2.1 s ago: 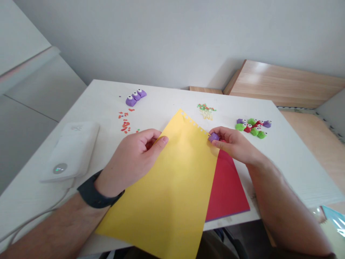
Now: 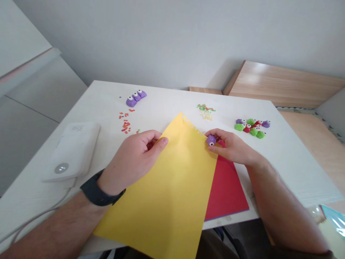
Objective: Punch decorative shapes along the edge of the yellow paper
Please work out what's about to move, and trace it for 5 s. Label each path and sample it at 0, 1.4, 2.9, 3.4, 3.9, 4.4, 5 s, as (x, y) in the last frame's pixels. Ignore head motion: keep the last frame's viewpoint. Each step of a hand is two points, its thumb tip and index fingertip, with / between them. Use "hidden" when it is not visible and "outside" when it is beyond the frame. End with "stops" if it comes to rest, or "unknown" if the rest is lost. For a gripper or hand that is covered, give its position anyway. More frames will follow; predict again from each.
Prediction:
right hand: (211, 147)/(205, 138) (209, 146)/(207, 138) (211, 140)/(206, 130) (211, 139)/(208, 131) (210, 144)/(211, 133) (209, 147)/(211, 136) (209, 149)/(211, 138)

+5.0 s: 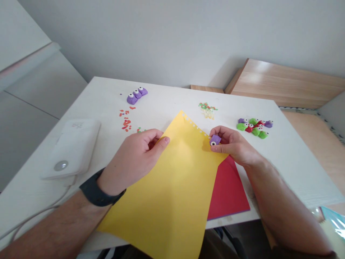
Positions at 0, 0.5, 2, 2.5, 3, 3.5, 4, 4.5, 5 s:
yellow paper sheet: (172, 188) (171, 188) (171, 196) (171, 193) stops
purple one-eyed craft punch: (215, 140) (215, 141) (205, 139) (210, 139) (210, 142) (210, 139) (211, 135) (214, 131) (222, 125)
right hand: (210, 149)/(212, 137) (213, 149)/(212, 137) (206, 136)/(208, 136) (209, 140)/(213, 134) (208, 143)/(216, 138) (210, 138)/(207, 136) (212, 134)/(210, 131) (217, 127)/(214, 126) (227, 118)/(223, 124)

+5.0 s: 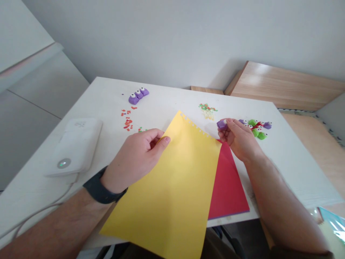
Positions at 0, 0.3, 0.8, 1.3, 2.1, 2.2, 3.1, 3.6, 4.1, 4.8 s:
yellow paper sheet: (172, 189) (174, 189) (176, 199) (179, 204) (179, 203) (179, 203) (175, 187) stops
purple one-eyed craft punch: (222, 125) (224, 125) (227, 124) (217, 128) (218, 126) (216, 127) (220, 124) (221, 125) (220, 128) (218, 131)
left hand: (170, 140)/(165, 148) (172, 142)/(167, 149) (174, 151)/(169, 157) (175, 157)/(167, 163) (174, 156)/(164, 162) (174, 156)/(163, 163) (171, 142)/(163, 148) stops
right hand: (227, 118)/(223, 125) (232, 114)/(224, 125) (232, 115)/(227, 123) (223, 122)/(219, 128) (221, 121)/(221, 124) (220, 121)/(219, 124) (224, 123)/(221, 120) (225, 127)/(223, 121) (221, 130)/(218, 123) (218, 133)/(213, 126)

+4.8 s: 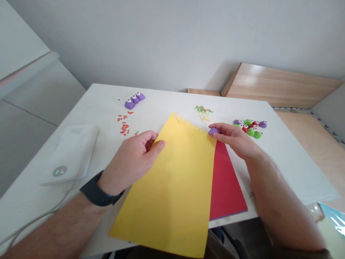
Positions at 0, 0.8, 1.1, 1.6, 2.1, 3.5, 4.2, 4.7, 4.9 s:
right hand: (214, 134)/(209, 127) (215, 134)/(210, 127) (214, 134)/(210, 127) (214, 137)/(209, 128) (213, 137)/(208, 128) (212, 137)/(208, 128) (210, 138)/(208, 131) (210, 139)/(208, 134) (209, 139)/(208, 134)

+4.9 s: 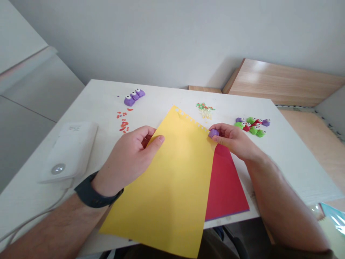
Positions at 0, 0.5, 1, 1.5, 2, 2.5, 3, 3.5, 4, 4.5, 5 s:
purple one-eyed craft punch: (213, 134) (214, 133) (213, 133) (214, 132) (214, 136) (214, 140) (213, 139) (214, 138) (213, 139) (211, 143) (212, 143)
right hand: (211, 137)/(209, 132) (211, 137)/(210, 133) (210, 137)/(208, 131) (213, 135)/(209, 129) (210, 142)/(209, 133) (210, 146)/(209, 137) (209, 145)/(209, 136) (211, 141)/(210, 136) (213, 139)/(209, 135) (211, 143)/(209, 138) (211, 143)/(210, 138)

